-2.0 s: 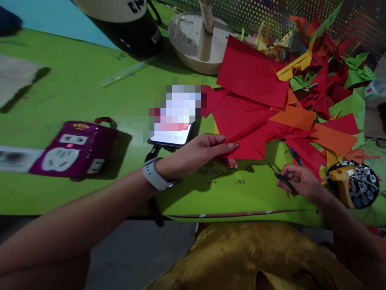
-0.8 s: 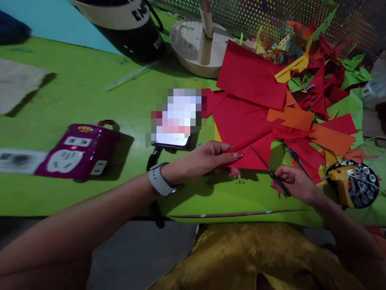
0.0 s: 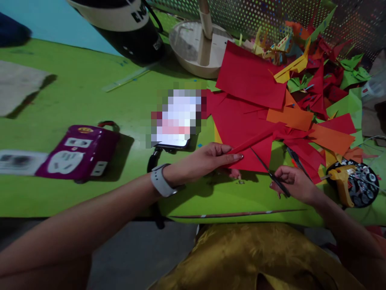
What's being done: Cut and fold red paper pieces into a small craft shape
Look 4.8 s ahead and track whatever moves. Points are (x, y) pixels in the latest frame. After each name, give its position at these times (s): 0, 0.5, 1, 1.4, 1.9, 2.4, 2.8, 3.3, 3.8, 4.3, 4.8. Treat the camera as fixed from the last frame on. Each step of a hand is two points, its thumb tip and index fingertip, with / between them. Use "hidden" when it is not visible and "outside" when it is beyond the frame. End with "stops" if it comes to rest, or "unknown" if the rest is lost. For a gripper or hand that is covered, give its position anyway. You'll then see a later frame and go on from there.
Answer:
black-handled scissors: (272, 176) (272, 175) (273, 175) (290, 166) (290, 170) stops
folded red paper piece: (252, 152) (251, 152) (251, 152) (249, 145) (255, 165) (244, 183) (241, 184) (248, 177) (251, 184) (243, 170) (245, 177)
left hand: (249, 162)/(234, 167) (249, 162)/(234, 167) (249, 162)/(234, 166) (247, 157)/(237, 160) (245, 171)/(238, 175) (238, 177)/(240, 176) (234, 186)/(234, 183) (227, 175)/(242, 173) (239, 183)/(239, 181) (241, 162)/(235, 163) (242, 178)/(247, 169)
right hand: (265, 194)/(276, 184) (266, 192)/(277, 184) (266, 192)/(279, 184) (286, 176)/(293, 173) (293, 163)/(292, 163) (250, 170)/(247, 171) (245, 177)/(245, 174) (248, 173)/(251, 173) (251, 171)/(247, 171) (267, 173)/(248, 162) (259, 171)/(251, 173)

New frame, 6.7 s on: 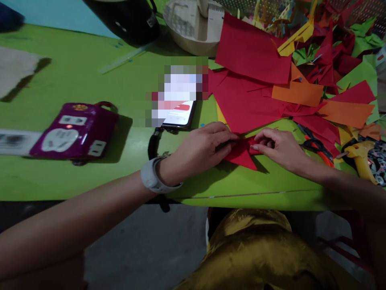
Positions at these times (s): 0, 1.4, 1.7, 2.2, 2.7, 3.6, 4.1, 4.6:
left hand: (231, 142)/(240, 140) (234, 175)/(245, 155) (235, 177)/(248, 154) (230, 179)/(250, 155) (230, 179)/(248, 154) (231, 180)/(249, 150) (232, 178)/(250, 151) (233, 142)/(240, 142)
right hand: (252, 147)/(253, 144) (261, 150)/(250, 150) (264, 153)/(249, 151) (264, 160)/(248, 159) (265, 162)/(251, 157) (255, 167)/(254, 150) (259, 135)/(257, 135) (258, 139)/(255, 144)

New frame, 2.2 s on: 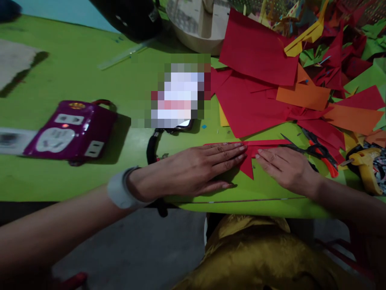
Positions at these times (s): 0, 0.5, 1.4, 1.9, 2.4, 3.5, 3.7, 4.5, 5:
left hand: (231, 183)/(252, 160) (231, 184)/(250, 158) (232, 184)/(252, 154) (233, 182)/(253, 155) (235, 146)/(242, 145) (235, 148)/(248, 142) (236, 147)/(247, 143) (236, 149)/(245, 145) (233, 156)/(247, 151)
right hand: (266, 165)/(250, 162) (267, 167)/(253, 160) (257, 172)/(257, 154) (261, 139)/(260, 138) (261, 142)/(257, 147) (262, 152)/(252, 150) (260, 153)/(252, 147) (260, 152)/(258, 146) (259, 146)/(254, 140)

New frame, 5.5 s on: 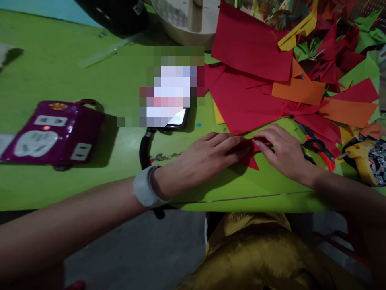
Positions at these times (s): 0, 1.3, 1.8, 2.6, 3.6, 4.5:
folded red paper piece: (250, 151) (246, 148) (246, 148) (247, 147) (250, 146) (248, 143)
left hand: (233, 156)/(248, 149) (229, 147)/(239, 144) (225, 151)/(237, 148) (228, 164)/(241, 149) (230, 164)/(246, 148) (228, 163)/(247, 149)
right hand: (256, 141)/(251, 137) (254, 161)/(253, 146) (255, 162)/(252, 144) (251, 168)/(254, 148) (254, 159)/(257, 150) (250, 163)/(253, 144)

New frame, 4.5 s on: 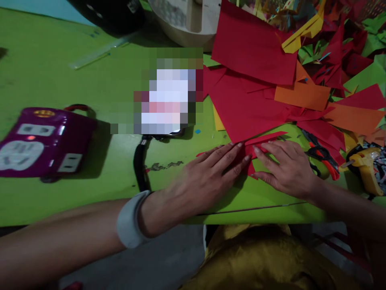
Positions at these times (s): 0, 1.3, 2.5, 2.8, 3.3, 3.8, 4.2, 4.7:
folded red paper piece: (249, 151) (253, 152) (249, 154) (251, 155) (242, 159) stops
left hand: (229, 172)/(248, 157) (242, 175)/(250, 162) (237, 181)/(250, 162) (238, 180)/(252, 162) (222, 149)/(233, 139) (229, 155)/(235, 147) (225, 148)/(226, 147) (223, 150)/(231, 150)
right hand: (251, 172)/(255, 151) (255, 177)/(257, 154) (263, 172)/(262, 142) (262, 160)/(257, 143) (260, 157)/(254, 152) (247, 190)/(249, 175) (257, 153)/(261, 152) (251, 150)/(259, 152)

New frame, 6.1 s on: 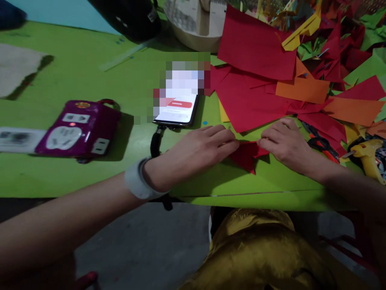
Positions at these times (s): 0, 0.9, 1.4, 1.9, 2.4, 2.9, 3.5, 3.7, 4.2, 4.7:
left hand: (230, 146)/(235, 148) (237, 157)/(237, 152) (240, 157)/(245, 146) (236, 158)/(239, 151) (240, 157)/(244, 149) (239, 160)/(239, 155) (242, 161)/(246, 147) (242, 160)/(244, 150) (243, 162)/(248, 147) (245, 166)/(243, 158)
right hand: (262, 140)/(257, 144) (260, 158)/(256, 156) (257, 152)/(257, 154) (258, 150)/(260, 156) (255, 144)/(260, 149) (255, 140)/(257, 140) (247, 181)/(248, 151) stops

